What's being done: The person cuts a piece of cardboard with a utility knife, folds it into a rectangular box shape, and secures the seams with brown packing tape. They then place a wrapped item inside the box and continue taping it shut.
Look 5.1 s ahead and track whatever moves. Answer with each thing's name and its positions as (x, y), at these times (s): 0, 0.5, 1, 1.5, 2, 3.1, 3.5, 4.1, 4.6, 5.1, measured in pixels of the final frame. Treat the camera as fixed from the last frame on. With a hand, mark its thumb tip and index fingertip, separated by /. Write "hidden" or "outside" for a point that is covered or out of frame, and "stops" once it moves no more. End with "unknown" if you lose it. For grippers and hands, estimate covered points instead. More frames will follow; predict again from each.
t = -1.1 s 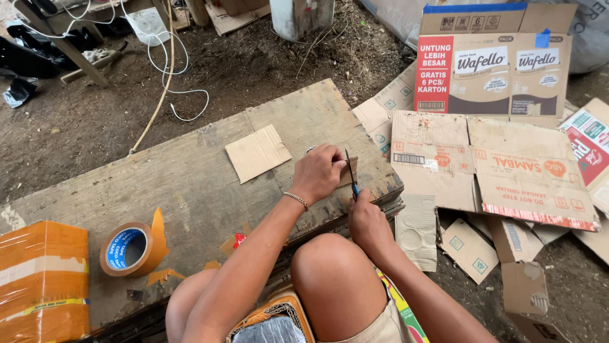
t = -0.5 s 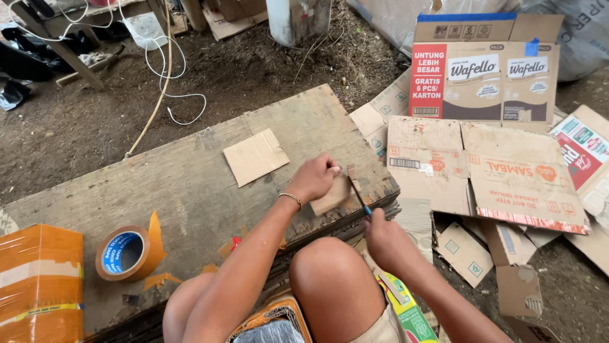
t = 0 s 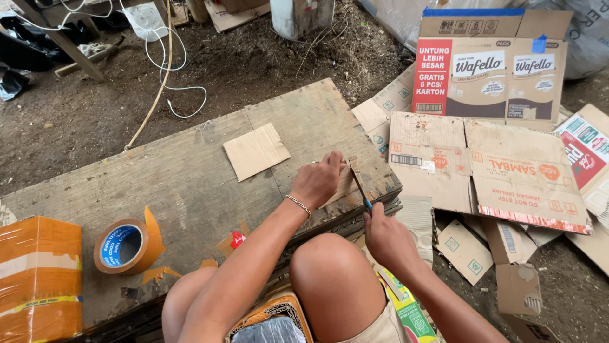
blue-handled utility knife: (366, 201) (359, 178) (357, 194) (373, 219) (358, 187) (363, 207) (368, 211) (357, 192) (356, 197) (366, 209)
small brown cardboard piece: (341, 185) (347, 178) (345, 179) (336, 168) (341, 186) (349, 183) (347, 186) (344, 179) (343, 179) (336, 187)
left hand: (345, 166)/(335, 162) (350, 169)/(340, 165) (345, 165)/(334, 162) (335, 152)/(326, 154) (343, 166)/(333, 168) (357, 175)/(337, 172) (358, 201)/(338, 174) (338, 190)/(335, 174) (340, 191)/(333, 176) (344, 199)/(337, 180)
right hand: (366, 215)/(377, 218) (355, 191)/(365, 195) (359, 207)/(368, 208) (373, 234)/(383, 236) (356, 200)/(366, 202) (363, 223)/(375, 226) (367, 226)/(379, 227) (356, 204)/(367, 206) (355, 210)/(367, 215) (365, 224)/(378, 226)

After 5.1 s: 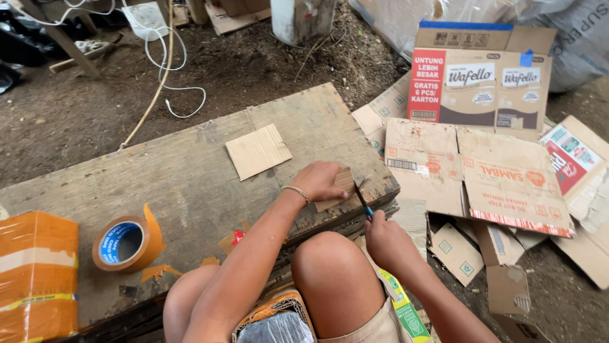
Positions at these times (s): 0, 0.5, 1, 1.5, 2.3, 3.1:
blue-handled utility knife: (367, 209) (359, 199) (366, 219) (335, 181) (338, 198) (338, 198)
small brown cardboard piece: (338, 188) (342, 178) (337, 182) (283, 153) (224, 193) (308, 240)
narrow cardboard strip: hidden (354, 175) (349, 177) (298, 134) (270, 147) (234, 225)
left hand: (346, 199)/(338, 180) (345, 194)/(329, 175) (339, 190)/(325, 175) (297, 168)/(280, 144) (241, 194)/(216, 180) (153, 256)/(193, 234)
right hand: (366, 224)/(378, 226) (358, 210)/(370, 213) (367, 234)/(381, 235) (343, 197)/(350, 188) (272, 150)/(278, 172) (323, 259)/(318, 232)

